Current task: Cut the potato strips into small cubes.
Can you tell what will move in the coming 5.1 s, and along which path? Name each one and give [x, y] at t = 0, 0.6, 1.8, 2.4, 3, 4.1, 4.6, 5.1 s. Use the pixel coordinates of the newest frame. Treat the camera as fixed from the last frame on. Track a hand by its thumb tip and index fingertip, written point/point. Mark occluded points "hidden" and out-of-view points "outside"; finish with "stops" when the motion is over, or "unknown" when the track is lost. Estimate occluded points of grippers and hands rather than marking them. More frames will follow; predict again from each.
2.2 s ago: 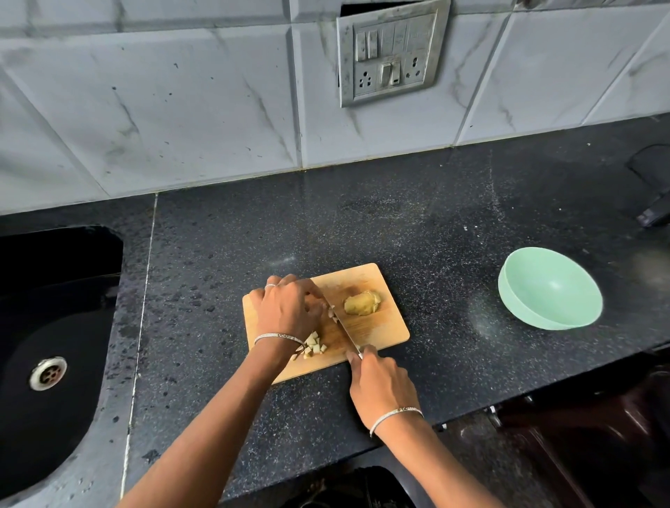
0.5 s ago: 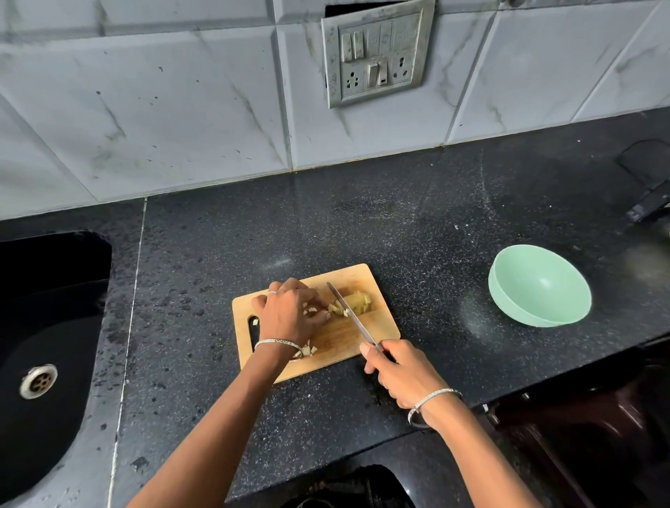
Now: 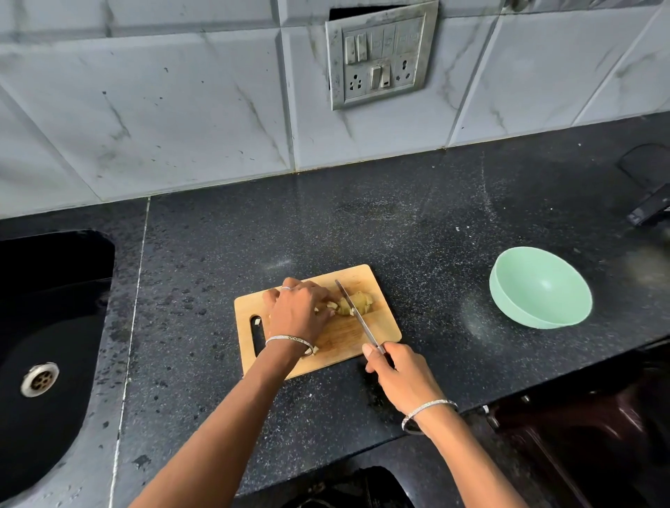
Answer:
small kitchen knife: [362, 322] [351, 327] [336, 327] [331, 331] [330, 325] [365, 309] [368, 315] [355, 324]
bunch of potato strips: [334, 307] [331, 307] [325, 312] [309, 310] [309, 310] [303, 309] [344, 306] hidden
left hand: [333, 305]/[337, 294] [326, 302]/[330, 294] [318, 307]/[317, 307] [298, 298]/[301, 292] [315, 310]/[307, 301] [307, 307]/[307, 301] [341, 306]/[336, 306] [320, 311]/[311, 313]
right hand: [367, 341]/[369, 368] [354, 347]/[355, 370] [335, 343]/[343, 366] [335, 348]/[344, 362] [332, 340]/[338, 371] [364, 331]/[367, 359] [367, 341]/[374, 367] [355, 351]/[370, 373]

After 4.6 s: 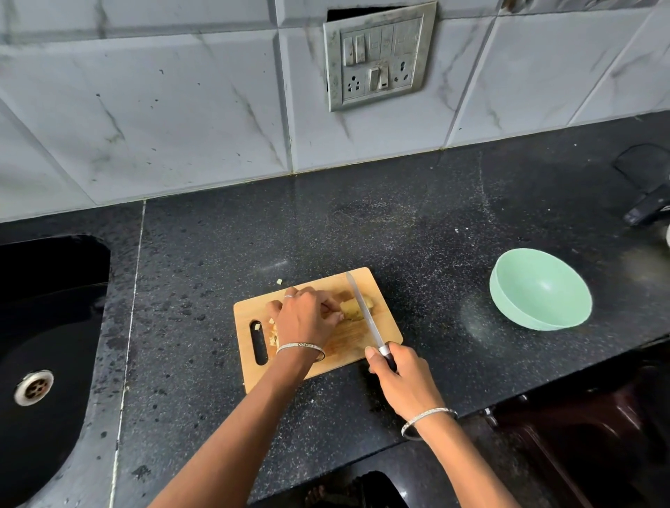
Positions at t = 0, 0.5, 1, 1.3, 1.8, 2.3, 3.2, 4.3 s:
small kitchen knife: [370, 319] [357, 328] [356, 335] [348, 336] [345, 336] [348, 336] [366, 324] [369, 322]
left hand: [342, 310]/[337, 310] [320, 315]/[312, 317] [327, 312]/[327, 310] [324, 314]/[320, 314] [324, 314]/[320, 321] [306, 308]/[312, 304] [347, 310]/[338, 299] [348, 308]/[342, 291]
right hand: [369, 346]/[376, 372] [357, 355]/[373, 378] [361, 361]/[373, 378] [352, 360]/[366, 382] [352, 358]/[362, 376] [354, 358]/[363, 366] [366, 346]/[374, 372] [369, 340]/[382, 367]

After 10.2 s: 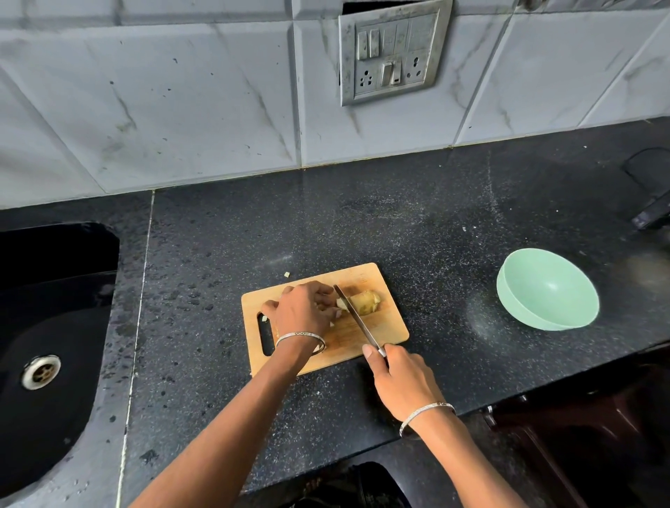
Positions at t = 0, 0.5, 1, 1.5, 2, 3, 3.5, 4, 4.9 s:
small kitchen knife: [363, 326] [360, 325] [358, 323] [361, 340] [359, 332] [355, 339] [363, 339] [359, 336] [344, 332]
bunch of potato strips: [342, 304] [342, 304] [341, 304] [342, 304] [336, 307] [320, 309] [321, 314] [320, 314] [306, 318]
left hand: [339, 306]/[331, 290] [338, 305]/[334, 299] [333, 302]/[333, 300] [323, 298]/[319, 297] [340, 311]/[332, 293] [313, 308]/[314, 294] [317, 305]/[314, 303] [300, 306]/[313, 299] [297, 294]/[293, 294]
right hand: [368, 343]/[380, 370] [363, 342]/[379, 371] [359, 337]/[370, 361] [370, 359]/[380, 374] [363, 348]/[371, 371] [359, 355]/[370, 381] [366, 358]/[378, 382] [362, 355]/[372, 379] [347, 349]/[359, 374]

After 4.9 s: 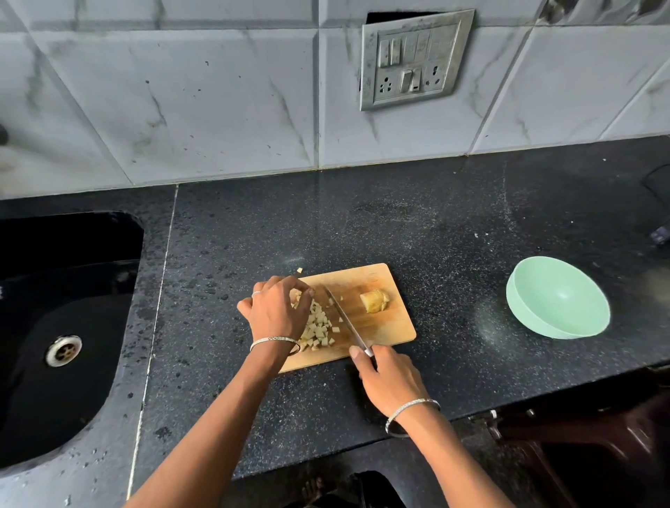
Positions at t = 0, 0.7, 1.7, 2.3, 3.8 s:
small kitchen knife: [352, 327] [371, 323] [392, 321] [390, 317] [379, 323]
bunch of potato strips: [316, 312] hidden [371, 301] [362, 303] [359, 304]
left hand: [309, 289]/[305, 289] [342, 297]/[338, 283] [374, 304]/[365, 295] [363, 310]/[351, 295] [356, 310]/[352, 299]
right hand: [354, 343]/[364, 368] [374, 343]/[382, 374] [398, 337]/[400, 368] [397, 336]/[397, 364] [386, 341]/[393, 368]

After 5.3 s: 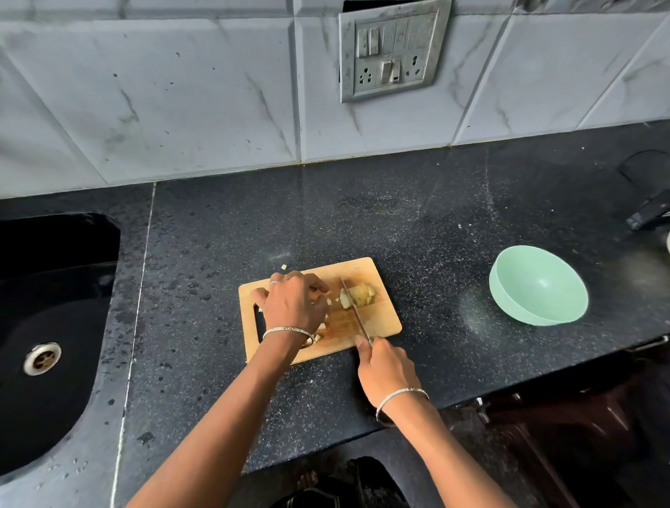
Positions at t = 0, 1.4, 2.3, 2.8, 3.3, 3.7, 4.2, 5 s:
small kitchen knife: [359, 317] [358, 329] [367, 329] [345, 327] [361, 314] [386, 319] [385, 319] [376, 315]
bunch of potato strips: [328, 301] [336, 300] [338, 302] [314, 313] [312, 315] [357, 298] [357, 297] [347, 298]
left hand: [318, 295]/[324, 288] [336, 305]/[335, 302] [324, 303]/[325, 301] [311, 307]/[308, 294] [306, 292]/[299, 290] [362, 304]/[353, 283] [359, 301]/[352, 288] [355, 302]/[346, 286]
right hand: [361, 334]/[368, 351] [365, 345]/[375, 372] [377, 347]/[387, 367] [352, 346]/[363, 368] [374, 332]/[383, 368] [391, 334]/[396, 363] [391, 337]/[398, 365] [382, 333]/[387, 357]

